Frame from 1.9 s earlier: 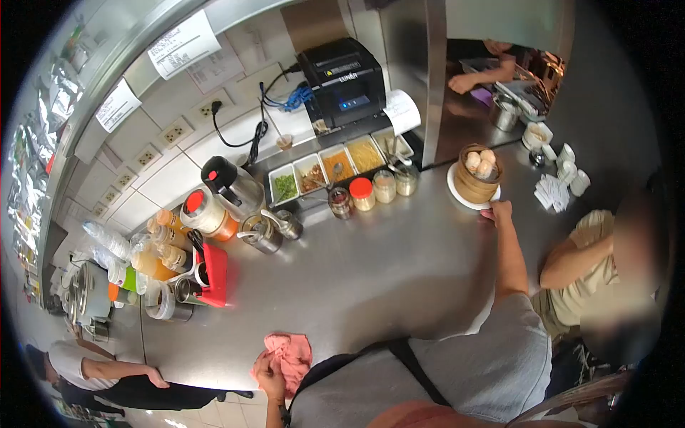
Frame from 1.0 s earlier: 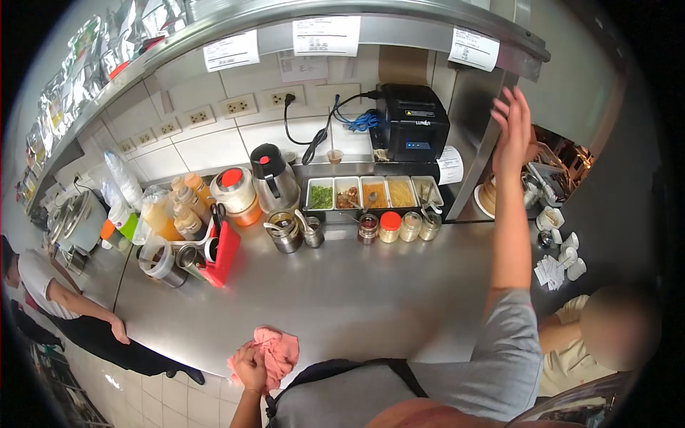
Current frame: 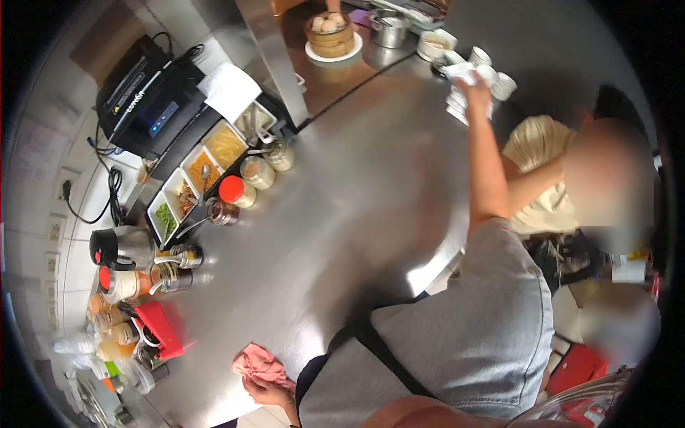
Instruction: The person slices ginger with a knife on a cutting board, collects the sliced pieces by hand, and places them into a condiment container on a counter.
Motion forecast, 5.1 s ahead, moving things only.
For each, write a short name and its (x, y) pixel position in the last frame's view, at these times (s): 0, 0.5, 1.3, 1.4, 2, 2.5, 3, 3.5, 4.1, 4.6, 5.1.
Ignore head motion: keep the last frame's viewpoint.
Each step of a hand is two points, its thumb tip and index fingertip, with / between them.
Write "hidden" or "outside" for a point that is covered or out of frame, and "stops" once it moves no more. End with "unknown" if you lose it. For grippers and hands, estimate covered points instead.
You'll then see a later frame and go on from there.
white paper order ticket: (460, 74) (466, 100) hidden hidden hidden hidden hidden hidden hidden hidden hidden
left hand: (252, 377)/(246, 376) (253, 382)/(248, 380) outside outside outside unknown
right hand: (454, 78)/(470, 71) (458, 102)/(474, 98) outside unknown

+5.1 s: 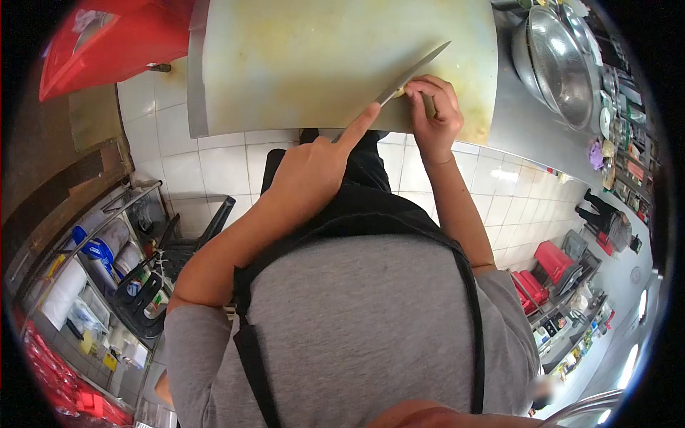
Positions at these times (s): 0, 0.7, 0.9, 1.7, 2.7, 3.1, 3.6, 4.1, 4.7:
long kitchen knife: (392, 90) (386, 103) (385, 104) (380, 101) (394, 88) (393, 92) (384, 106) (396, 86) (378, 100)
left hand: (336, 156)/(367, 105) (319, 176)/(359, 127) (316, 180)/(357, 132) (310, 169)/(353, 126) (326, 146)/(372, 108) (324, 158)/(367, 114) (322, 173)/(356, 134) (333, 142)/(378, 102) (307, 164)/(351, 120)

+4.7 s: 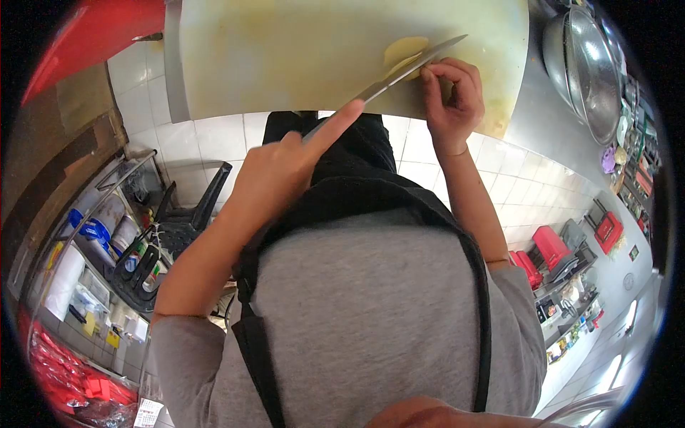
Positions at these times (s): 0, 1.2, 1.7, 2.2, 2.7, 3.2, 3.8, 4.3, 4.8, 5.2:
long kitchen knife: (389, 82) (392, 80) (379, 87) (361, 83) (364, 92) (385, 86) (387, 97) (399, 81) (397, 78) (388, 86)
peeled yellow ginger piece: (411, 68) (407, 66) (401, 51) (401, 51) (401, 51) (408, 66) stops
left hand: (301, 154)/(354, 108) (297, 152)/(355, 108) (306, 153)/(339, 114) (306, 152)/(324, 101) (309, 161)/(323, 109) (299, 159)/(345, 113) (289, 175)/(344, 138) (301, 154)/(360, 114) (309, 148)/(367, 105) (294, 163)/(350, 118)
right hand: (424, 71)/(432, 69) (420, 74)/(431, 68) (433, 78)/(443, 66) (446, 75)/(415, 53) (458, 68)/(435, 38) (424, 73)/(428, 72) (428, 75)/(433, 73) (425, 75)/(429, 72) stops

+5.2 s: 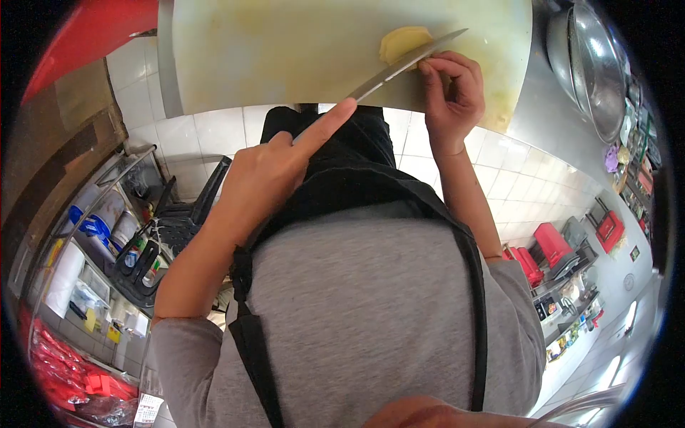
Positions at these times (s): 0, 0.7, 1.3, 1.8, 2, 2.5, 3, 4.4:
long kitchen knife: (385, 77) (387, 88) (403, 66) (393, 70) (392, 69) (396, 84) (392, 85) (403, 74)
left hand: (289, 157)/(346, 110) (283, 171)/(344, 128) (315, 127)/(374, 88) (307, 135)/(367, 93) (305, 139)/(362, 97) (298, 162)/(351, 120) (296, 158)/(349, 119) (313, 147)/(359, 110)
right hand: (421, 64)/(429, 62) (427, 66)/(432, 64) (422, 66)/(429, 63) (421, 60)/(418, 40) (423, 65)/(439, 52) (428, 68)/(434, 66) stops

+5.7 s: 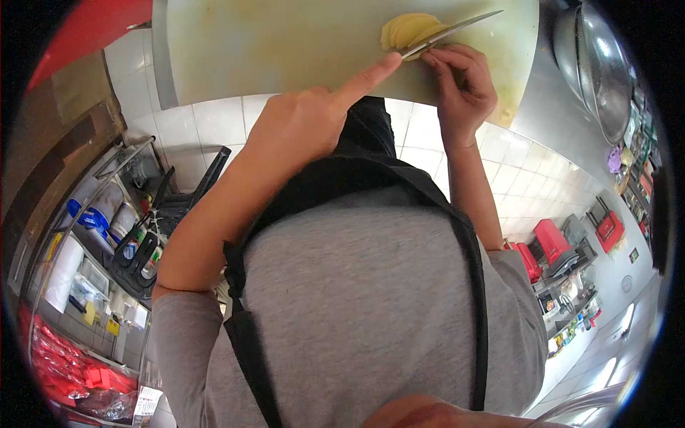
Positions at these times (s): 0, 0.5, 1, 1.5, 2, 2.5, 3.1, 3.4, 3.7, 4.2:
long kitchen knife: (417, 48) (414, 51) (407, 61) (400, 72) (401, 68) (422, 50) (411, 52) (412, 58) (412, 65) (400, 72)
left hand: (332, 105)/(393, 63) (324, 111)/(385, 69) (306, 136)/(364, 93) (294, 150)/(351, 106) (312, 134)/(361, 101) (328, 104)/(398, 72) (315, 129)/(369, 76) (310, 132)/(368, 79) (305, 137)/(363, 88) (296, 149)/(343, 102)
right hand: (428, 58)/(434, 52) (427, 51)/(437, 24) (426, 60)/(434, 53) (430, 61)/(437, 56) (429, 61)/(436, 55) (425, 59)/(435, 53) (429, 57)/(452, 36) (428, 60)/(434, 54) stops

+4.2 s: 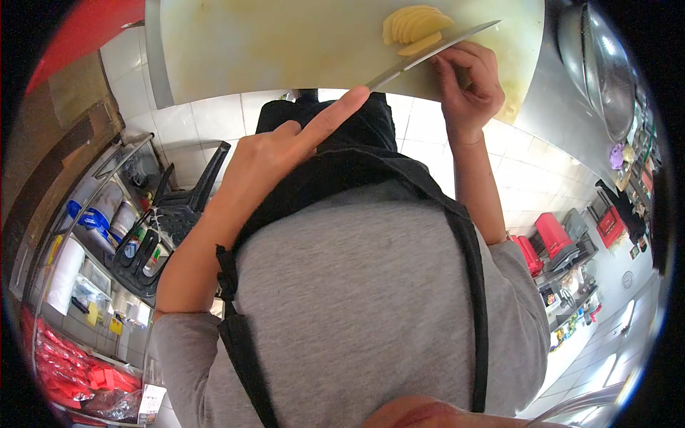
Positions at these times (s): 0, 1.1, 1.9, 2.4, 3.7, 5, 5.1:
long kitchen knife: (402, 67) (428, 48) (425, 40) (395, 31) (389, 39) (393, 45) (397, 44)
peeled yellow ginger piece: (421, 44) (422, 34) (430, 29) (435, 24) stops
left hand: (295, 147)/(343, 98) (334, 107)/(402, 64) (344, 98)/(392, 54) (346, 90)/(371, 35) (338, 90)/(352, 48) (338, 96)/(360, 50) (341, 97)/(362, 51)
right hand: (438, 56)/(442, 51) (442, 51)/(452, 23) (449, 37)/(453, 32) (445, 36)/(446, 26) stops

